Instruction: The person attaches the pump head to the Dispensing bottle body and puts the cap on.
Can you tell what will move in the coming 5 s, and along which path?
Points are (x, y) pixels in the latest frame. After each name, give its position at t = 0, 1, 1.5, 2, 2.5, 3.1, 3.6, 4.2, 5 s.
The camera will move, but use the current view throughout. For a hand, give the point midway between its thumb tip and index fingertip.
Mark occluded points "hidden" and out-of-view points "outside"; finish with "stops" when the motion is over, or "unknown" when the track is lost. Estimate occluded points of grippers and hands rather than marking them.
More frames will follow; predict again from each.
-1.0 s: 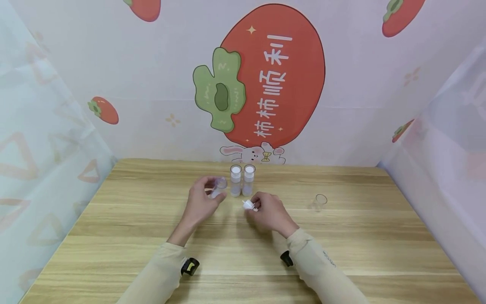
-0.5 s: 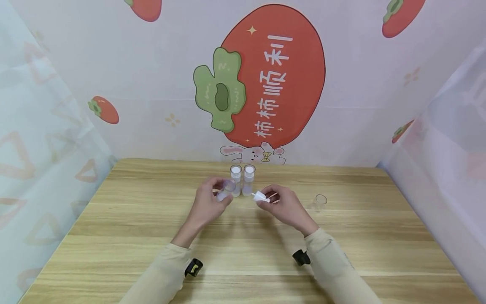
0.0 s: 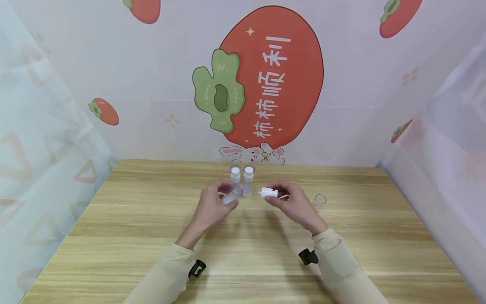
clear dispensing bottle body: (232, 194) (240, 198) (245, 201) stops
left hand: (233, 195) (241, 201) (244, 203) stops

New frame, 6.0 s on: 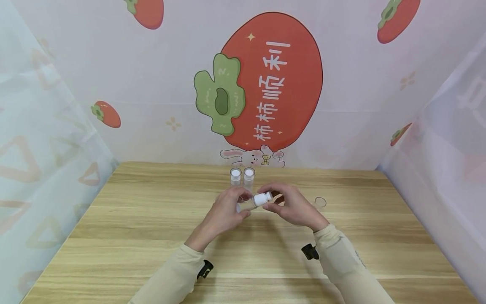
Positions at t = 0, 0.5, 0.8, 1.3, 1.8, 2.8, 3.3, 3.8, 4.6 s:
right hand: (257, 202) (255, 200) (257, 201) (255, 201) (257, 202) (256, 204) (257, 202) (272, 198) (308, 199)

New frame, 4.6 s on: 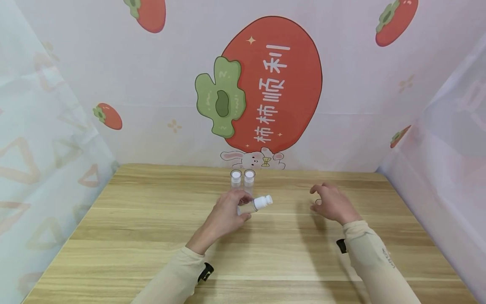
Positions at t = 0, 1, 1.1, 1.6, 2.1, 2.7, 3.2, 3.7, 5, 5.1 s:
clear plastic cap: (317, 204) (318, 201) (315, 200) (301, 197) (289, 197) (277, 200) (270, 202) stops
right hand: (308, 201) (308, 202) (307, 201) (299, 198) (289, 197) (277, 199) (271, 201) (266, 202) stops

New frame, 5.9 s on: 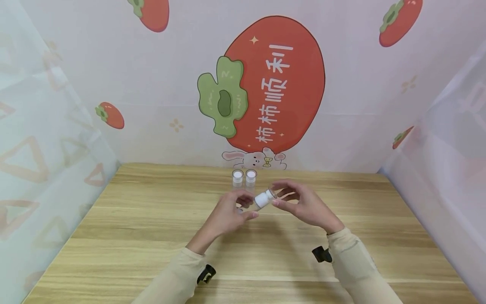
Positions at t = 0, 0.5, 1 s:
clear dispensing bottle body: (249, 208) (232, 196) (218, 196)
white pump head: (263, 198) (237, 184) (216, 181)
clear plastic cap: (266, 197) (238, 182) (216, 178)
left hand: (253, 208) (230, 196) (214, 189)
right hand: (268, 195) (277, 203) (279, 207)

